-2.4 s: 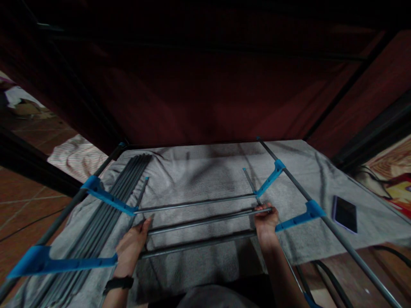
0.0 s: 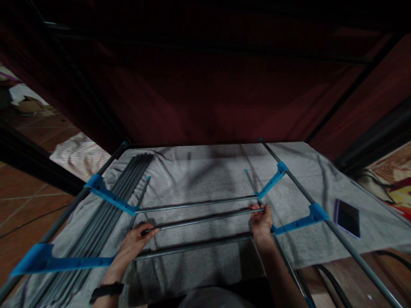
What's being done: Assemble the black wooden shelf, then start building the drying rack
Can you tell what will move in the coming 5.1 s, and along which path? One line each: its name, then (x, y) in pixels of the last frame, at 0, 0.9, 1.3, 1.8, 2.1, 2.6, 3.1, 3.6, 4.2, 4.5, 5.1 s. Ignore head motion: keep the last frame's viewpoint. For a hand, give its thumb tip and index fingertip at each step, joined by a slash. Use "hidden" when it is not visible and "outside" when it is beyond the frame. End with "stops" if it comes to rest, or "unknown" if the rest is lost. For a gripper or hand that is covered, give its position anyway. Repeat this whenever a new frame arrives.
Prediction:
right hand: (267, 205)/(263, 208) (258, 205)/(259, 205) stops

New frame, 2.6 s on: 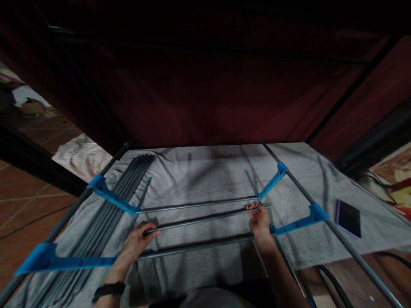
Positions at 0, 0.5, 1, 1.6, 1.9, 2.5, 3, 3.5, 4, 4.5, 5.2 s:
left hand: (159, 231)/(156, 230) (159, 232)/(156, 229) (159, 232)/(157, 228) (159, 231)/(157, 229) (160, 231)/(157, 228) (159, 229)/(156, 228) (158, 229)/(155, 227) (155, 229)/(155, 226) (170, 229)/(172, 226) (184, 226)/(184, 225) (183, 222)/(185, 221)
right hand: (257, 206)/(257, 206) (256, 206)/(257, 205) (256, 205)/(256, 205) (256, 204)/(256, 205) (256, 204)/(256, 205) (258, 204)/(258, 204) (272, 204)/(271, 203) (269, 207)/(270, 206) (260, 210)/(261, 208) (248, 210)/(248, 209) (239, 211)/(241, 209)

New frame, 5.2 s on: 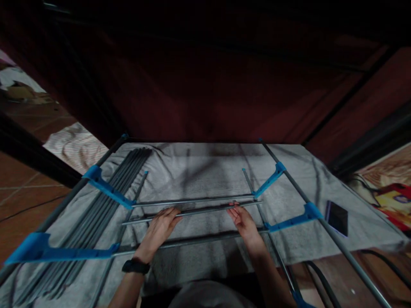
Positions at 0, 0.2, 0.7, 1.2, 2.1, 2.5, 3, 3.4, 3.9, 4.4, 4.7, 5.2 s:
gray metal rod: (195, 212) (195, 210) (210, 191) (216, 114) (197, 207) (195, 213) (190, 207) (194, 205) (198, 199) (198, 191) (191, 188) (186, 181)
left hand: (180, 217)/(181, 216) (179, 217)/(181, 213) (176, 207)/(177, 203) (188, 202)/(189, 191) (190, 220)/(194, 210) (183, 218)/(186, 213) (174, 217)/(176, 211) (176, 216)/(178, 210) (181, 210)/(182, 203) (182, 202)/(182, 195) (178, 197)/(179, 191) (176, 190)/(178, 180)
right hand: (236, 208)/(237, 206) (230, 207)/(231, 205) (209, 195)/(208, 188) (197, 174)/(190, 165) (203, 211)/(195, 207) (205, 215)/(196, 209) (239, 206)/(239, 203) (246, 190)/(244, 189) (250, 181)/(248, 179) (253, 178)/(251, 175) (254, 178)/(253, 176) (272, 184)/(283, 175)

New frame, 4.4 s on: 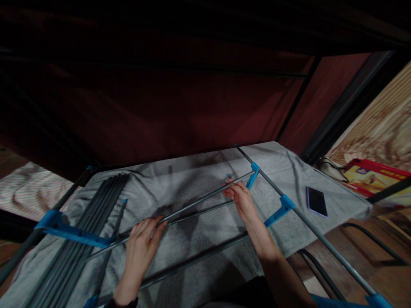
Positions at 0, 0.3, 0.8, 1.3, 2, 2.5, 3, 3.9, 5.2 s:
gray metal rod: (180, 210) (172, 209) (165, 203) (164, 200) (167, 200) (176, 200) (177, 202) (186, 196) (191, 192)
left hand: (165, 226)/(165, 219) (160, 222)/(161, 215) (155, 216)/(157, 204) (154, 212)/(157, 202) (155, 209)/(159, 201) (159, 210)/(162, 204) (161, 210)/(161, 205) (39, 239)/(50, 230) (46, 237)/(49, 228)
right hand: (231, 185)/(230, 182) (232, 184)/(232, 182) (252, 185)/(260, 174) (250, 182)/(257, 169) (251, 182)/(256, 169) (247, 191)/(259, 180) (209, 198)/(200, 190) (214, 194)/(201, 189) (212, 193)/(201, 187)

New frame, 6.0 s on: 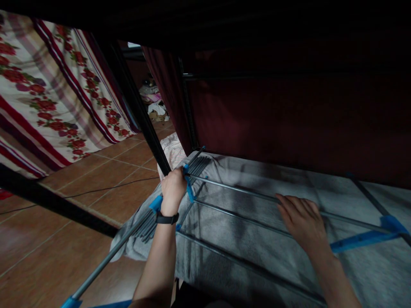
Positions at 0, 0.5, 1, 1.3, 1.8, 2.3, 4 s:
gray metal rod: (266, 198) (265, 196) (259, 192) (250, 189) (248, 189) (249, 189) (255, 194)
right hand: (281, 207)/(276, 196) (274, 204)/(270, 197) (306, 223)/(302, 210) (370, 246)/(399, 243) (371, 226)/(388, 214) (370, 226)/(388, 214) (358, 225)/(393, 218)

